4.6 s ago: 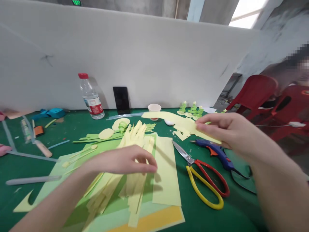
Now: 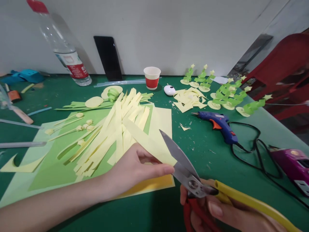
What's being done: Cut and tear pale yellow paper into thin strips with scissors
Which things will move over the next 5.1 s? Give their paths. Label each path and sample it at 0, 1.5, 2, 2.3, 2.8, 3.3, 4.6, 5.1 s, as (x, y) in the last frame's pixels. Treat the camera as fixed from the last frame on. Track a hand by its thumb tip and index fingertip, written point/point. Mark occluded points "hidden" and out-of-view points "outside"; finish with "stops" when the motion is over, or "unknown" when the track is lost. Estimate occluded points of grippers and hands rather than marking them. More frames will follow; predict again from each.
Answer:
scissors with red and yellow handles: (212, 195) (211, 194) (208, 193) (215, 190) (205, 152) stops
narrow pale yellow paper strip: (150, 144) (158, 150) (156, 145) (142, 122) (152, 136) (153, 137) (180, 115) (177, 117)
left hand: (175, 171)/(186, 161) (173, 161)/(176, 166) (171, 159)/(175, 162) (148, 123)/(148, 126) (161, 138)/(160, 141) (167, 142)/(162, 143) unknown
right hand: (208, 204)/(183, 207) (201, 201)/(179, 199) (193, 210)/(179, 205) (213, 209)/(187, 192) (196, 148)/(201, 142) (175, 152)/(169, 169) (164, 91)/(173, 100) (171, 86)/(185, 103)

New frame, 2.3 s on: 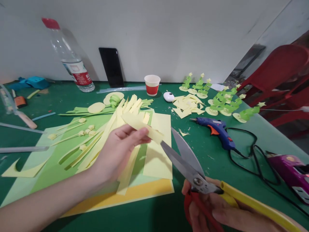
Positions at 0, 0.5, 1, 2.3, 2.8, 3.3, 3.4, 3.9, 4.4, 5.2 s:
scissors with red and yellow handles: (212, 195) (203, 158) stops
narrow pale yellow paper strip: (143, 128) (152, 142) (154, 143) (177, 123) (175, 125) (170, 119) (168, 120) (161, 130) (175, 128) (163, 127)
left hand: (148, 129)/(149, 132) (160, 144)/(160, 147) (166, 148)/(162, 149) unknown
right hand: (211, 214)/(186, 197) (196, 154)/(200, 147) (173, 157)/(168, 173) (163, 101)/(172, 109) (170, 97)/(182, 112) (159, 108)/(179, 114) (156, 110)/(175, 117) (155, 108)/(165, 124) (170, 89)/(175, 101) (165, 98)/(175, 117)

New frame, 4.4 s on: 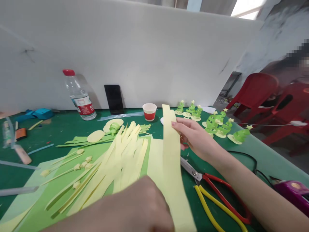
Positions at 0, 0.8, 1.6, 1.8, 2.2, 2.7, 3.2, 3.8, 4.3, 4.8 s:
narrow pale yellow paper strip: (173, 164) (161, 164) (161, 168) (163, 173) (158, 173) (159, 172) (159, 166) (157, 157) (151, 153) (152, 142)
left hand: (182, 216)/(139, 215) (149, 147)/(149, 164) (149, 149)/(152, 165) (149, 148)/(150, 164) (148, 149)/(141, 167) (146, 145)/(147, 162) (151, 151)/(147, 172) (150, 148)/(143, 172) (141, 142)/(141, 164) (146, 147)/(142, 169)
right hand: (165, 125)/(171, 134) (162, 134)/(172, 152) (155, 142)/(168, 159) (152, 144)/(161, 160) (154, 142)/(167, 158) (157, 139)/(161, 158) (155, 142)/(164, 159) (155, 141)/(168, 157) (152, 142)/(162, 161) (162, 133)/(168, 150)

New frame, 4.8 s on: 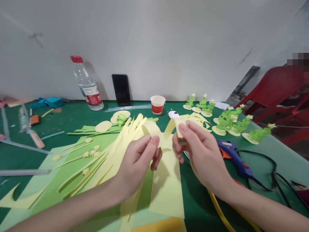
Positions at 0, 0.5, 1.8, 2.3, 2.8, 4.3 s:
narrow pale yellow paper strip: (164, 133) (161, 133) (137, 163) (135, 163) (135, 163) hidden
left hand: (158, 139)/(154, 162) (159, 137)/(164, 158) (116, 196)/(111, 220) unknown
right hand: (177, 124)/(183, 144) (156, 145)/(160, 142) (144, 126)/(149, 132) (168, 148)/(170, 140) (168, 142)/(171, 138) (180, 127)/(189, 148)

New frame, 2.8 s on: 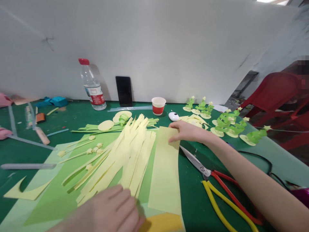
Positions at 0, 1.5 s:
wide pale yellow paper sheet: (166, 168) (171, 135)
left hand: (138, 214)/(136, 228) (183, 161)/(178, 100)
right hand: (168, 141)/(171, 137) (179, 121)/(186, 140)

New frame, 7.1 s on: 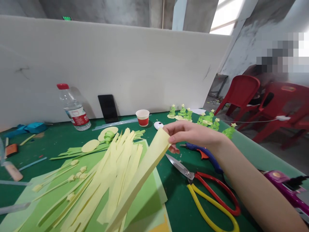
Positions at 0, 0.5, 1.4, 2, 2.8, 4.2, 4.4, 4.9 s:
wide pale yellow paper sheet: (141, 175) (147, 190) (124, 206) (121, 212) (120, 212) (123, 206) (128, 204) (135, 226)
right hand: (166, 144)/(172, 147) (156, 156)/(164, 162) (138, 173)/(144, 173) (139, 176)/(142, 177) (141, 178)/(146, 176) (143, 168)/(162, 177) (150, 166)/(166, 175) (147, 198)/(159, 205)

